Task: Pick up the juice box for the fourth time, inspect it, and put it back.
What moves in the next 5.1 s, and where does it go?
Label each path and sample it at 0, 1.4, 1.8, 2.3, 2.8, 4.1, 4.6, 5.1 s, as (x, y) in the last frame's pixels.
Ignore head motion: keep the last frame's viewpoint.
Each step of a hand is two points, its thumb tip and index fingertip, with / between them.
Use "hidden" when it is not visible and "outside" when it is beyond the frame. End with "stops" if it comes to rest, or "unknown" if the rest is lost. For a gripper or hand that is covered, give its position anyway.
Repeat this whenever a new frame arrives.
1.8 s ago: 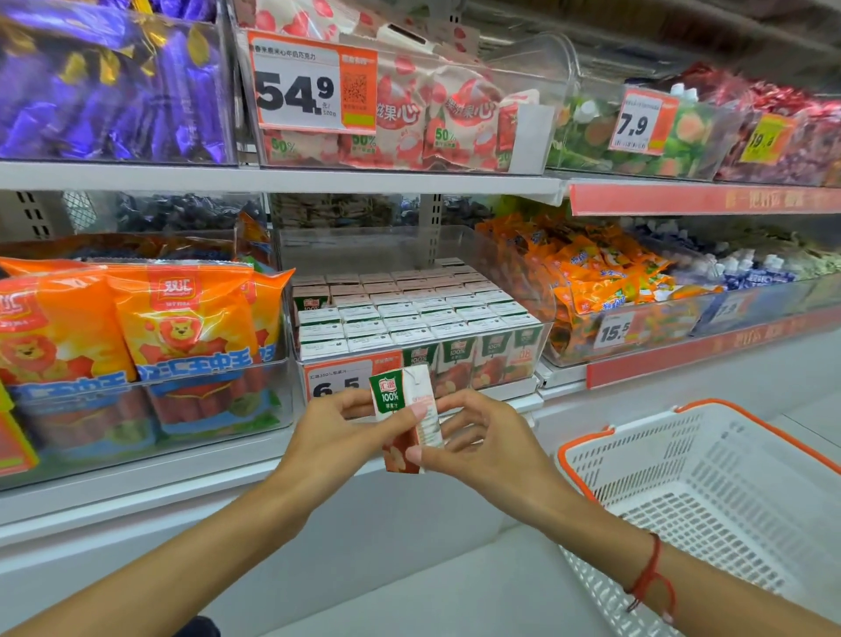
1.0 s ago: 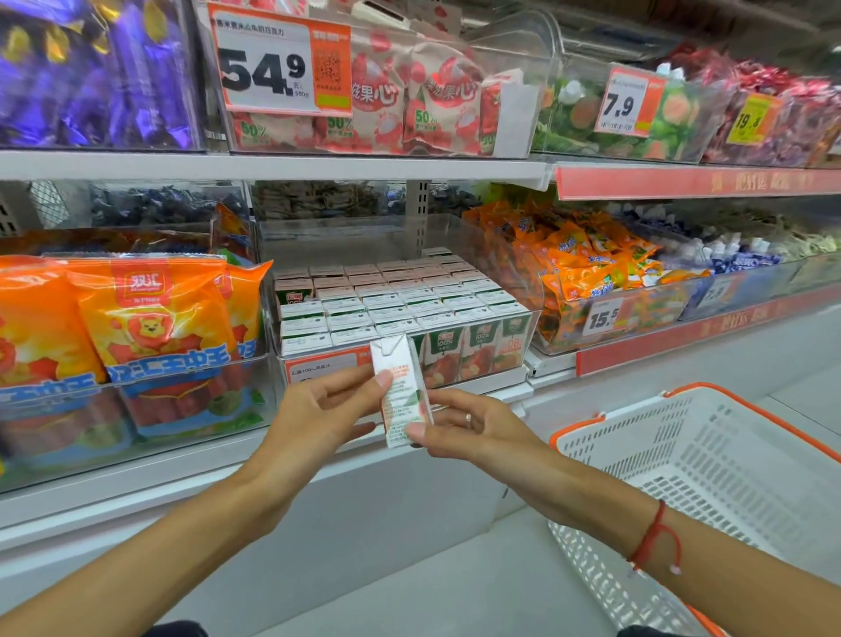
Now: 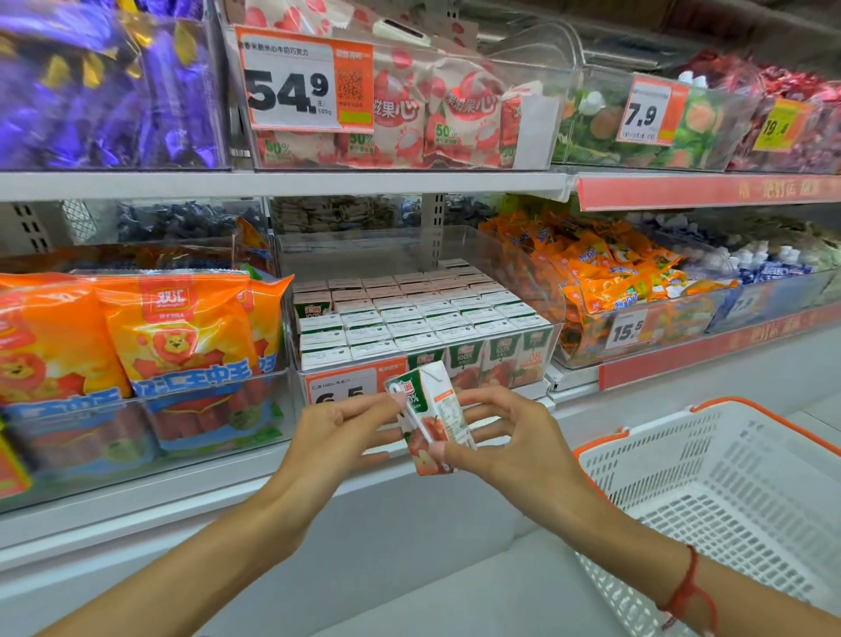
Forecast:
small apple juice box: (431, 418) (422, 408) (426, 400) (432, 407) (418, 408) (415, 401) (414, 402) (412, 389)
left hand: (408, 394)/(419, 395) (419, 422)/(421, 366) (429, 423)/(423, 382) (404, 433)/(431, 378) (405, 399)/(413, 375) (404, 396)/(380, 357) (425, 426)/(401, 359) (408, 367)/(377, 357)
right hand: (426, 447)/(446, 404) (440, 453)/(433, 382) (420, 449)/(438, 378) (461, 411)/(464, 410) (449, 430)/(432, 375) (437, 419)/(428, 401) (425, 449)/(447, 412) (401, 418)/(407, 367)

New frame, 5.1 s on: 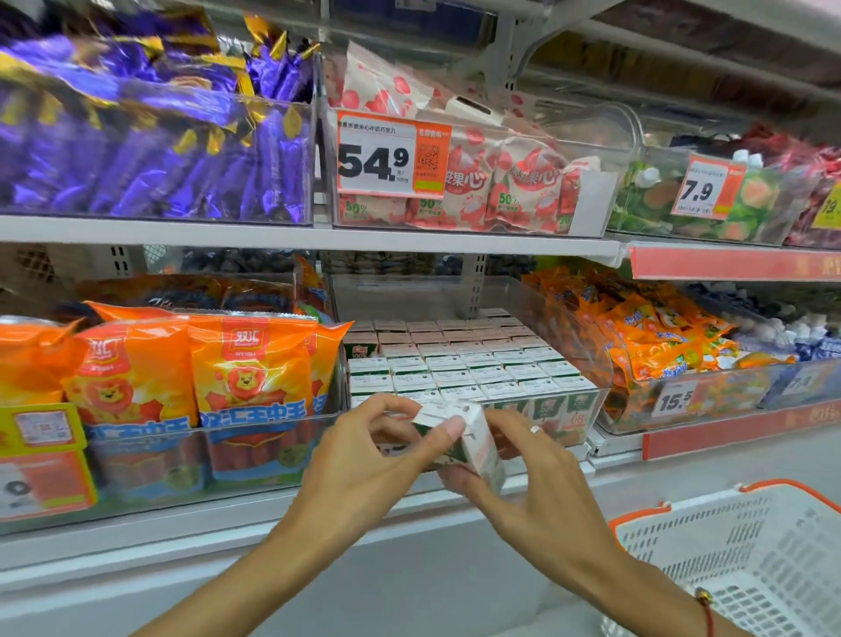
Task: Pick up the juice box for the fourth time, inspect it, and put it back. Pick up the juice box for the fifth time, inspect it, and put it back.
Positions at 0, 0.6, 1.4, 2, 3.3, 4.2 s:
small apple juice box: (463, 443) (363, 312) (360, 346) stops
small apple juice box: (360, 344) hidden hidden (362, 332) (497, 511) (472, 469)
left hand: (465, 423)/(425, 404) (335, 369)/(321, 343) (336, 382)/(316, 350) (339, 379)/(319, 345) (488, 476)/(488, 467) (468, 448)/(470, 444)
right hand: (446, 469)/(456, 418) (364, 329)/(369, 288) (370, 344)/(362, 339) (356, 337)/(354, 328) (504, 444)/(478, 460) (490, 496)/(474, 464)

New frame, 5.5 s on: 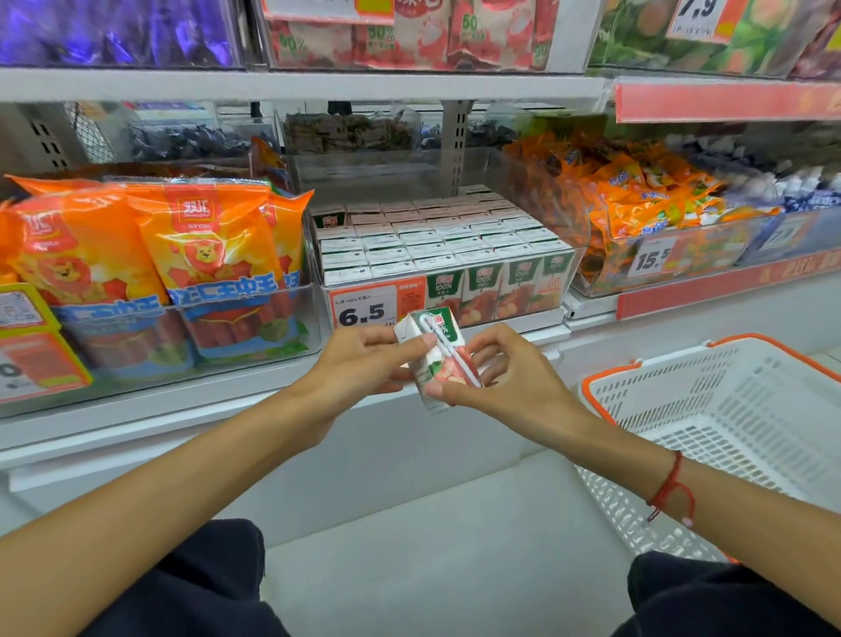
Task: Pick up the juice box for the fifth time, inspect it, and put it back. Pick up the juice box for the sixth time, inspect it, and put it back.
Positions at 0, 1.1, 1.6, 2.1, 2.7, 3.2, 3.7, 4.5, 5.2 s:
small apple juice box: (439, 357) (429, 355) (428, 325) (450, 327) (467, 312) (471, 316) (427, 251) (324, 193) (330, 212)
left hand: (436, 336)/(436, 337) (429, 335)/(421, 327) (415, 291)/(435, 311) (427, 301)/(422, 348) (442, 309)/(429, 286) (459, 332)/(455, 293) (423, 296)/(399, 217) (309, 248)/(294, 221) (315, 247)/(300, 217)
right hand: (426, 384)/(462, 353) (439, 330)/(450, 339) (445, 367)/(438, 301) (485, 304)/(460, 324) (454, 344)/(477, 292) (478, 336)/(477, 286) (439, 292)/(439, 229) (327, 209)/(319, 189) (324, 210)/(324, 203)

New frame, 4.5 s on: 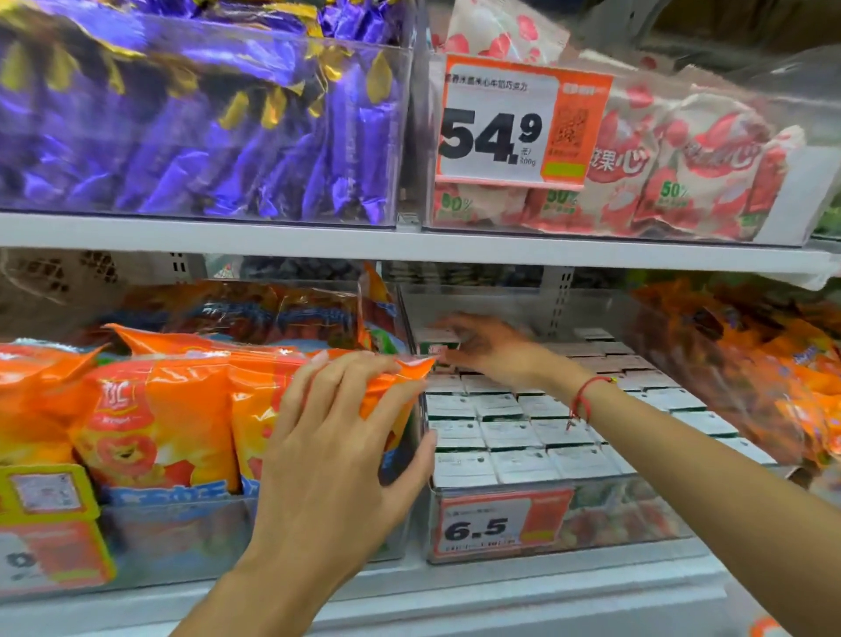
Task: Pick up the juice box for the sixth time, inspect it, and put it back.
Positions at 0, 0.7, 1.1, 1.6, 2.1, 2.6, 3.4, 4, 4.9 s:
small apple juice box: (438, 344) (440, 368) stops
small apple juice box: hidden hidden hidden (514, 356) (576, 634) outside (587, 610) outside (610, 623)
left hand: (426, 437)/(407, 391) (431, 434)/(416, 388) (430, 434)/(414, 391) (424, 429)/(409, 387) (530, 532)/(500, 554) (580, 621)/(572, 589) (568, 589)/(581, 569) (630, 635)/(573, 596) (599, 579)/(581, 564)
right hand: (431, 354)/(424, 327) (425, 349)/(423, 337) (419, 356)/(413, 335) (522, 337)/(515, 313) (582, 549)/(529, 539) (586, 543)/(556, 563) outside/(585, 568) (609, 591)/(612, 612) outside/(599, 596)

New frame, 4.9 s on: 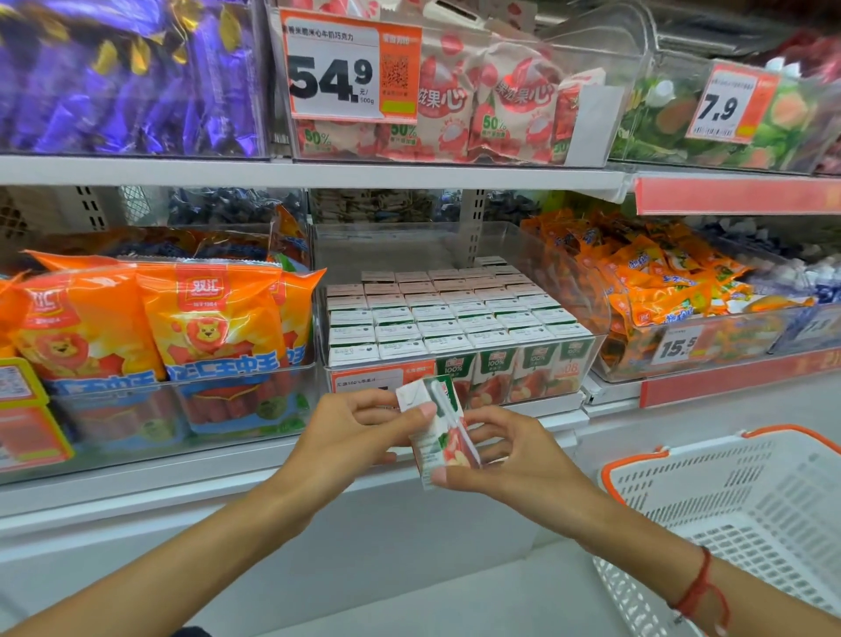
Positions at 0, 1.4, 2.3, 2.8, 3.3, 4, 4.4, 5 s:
small apple juice box: (439, 431) (421, 426) (436, 401) (433, 391) (421, 421) (415, 427) (435, 409) (404, 418)
left hand: (432, 404)/(426, 401) (425, 415)/(445, 406) (406, 424)/(430, 373) (422, 407)/(420, 347) (397, 387)/(401, 388) (405, 404)/(405, 411) (394, 387)/(405, 416) (419, 400)/(408, 380)
right hand: (424, 473)/(443, 423) (440, 424)/(427, 403) (478, 407)/(458, 372) (457, 428)/(450, 358) (453, 408)/(428, 398) (415, 455)/(421, 419) (468, 369)/(456, 395) (414, 486)/(426, 398)

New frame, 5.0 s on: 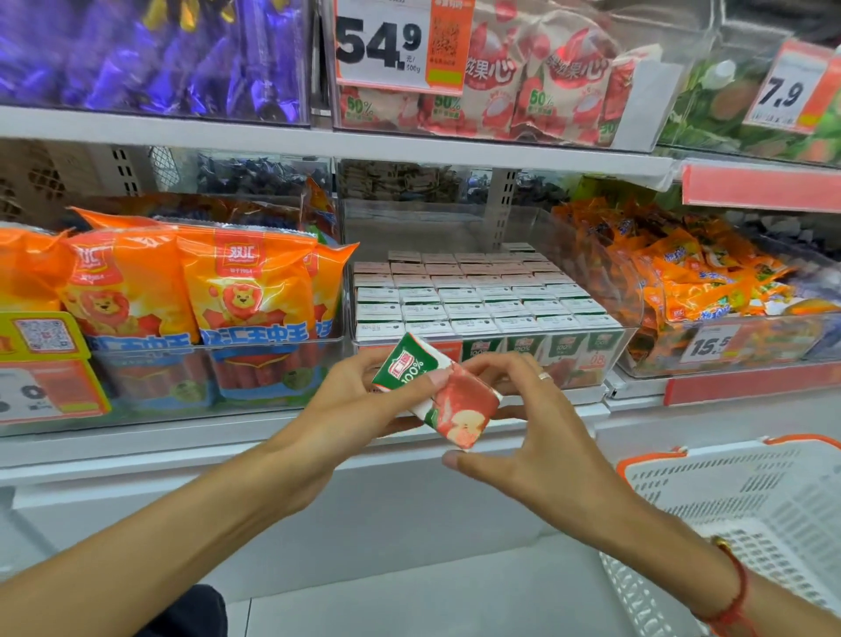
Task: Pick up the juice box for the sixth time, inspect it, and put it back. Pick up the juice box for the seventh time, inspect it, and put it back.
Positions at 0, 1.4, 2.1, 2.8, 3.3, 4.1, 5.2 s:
small apple juice box: (438, 390) (365, 219) (371, 257) stops
small apple juice box: (428, 328) (428, 328) (428, 328) (428, 328) (427, 329) (437, 282) (462, 399)
left hand: (450, 375)/(436, 356) (355, 301)/(338, 259) (357, 309)/(338, 264) (358, 316)/(340, 272) (357, 321)/(341, 281) (357, 313)/(349, 274) (454, 390)/(453, 382)
right hand: (439, 460)/(456, 373) (362, 232)/(370, 196) (376, 252)/(362, 252) (430, 328)/(425, 322) (422, 335)/(416, 315) (448, 261)/(438, 243) (477, 391)/(456, 369)

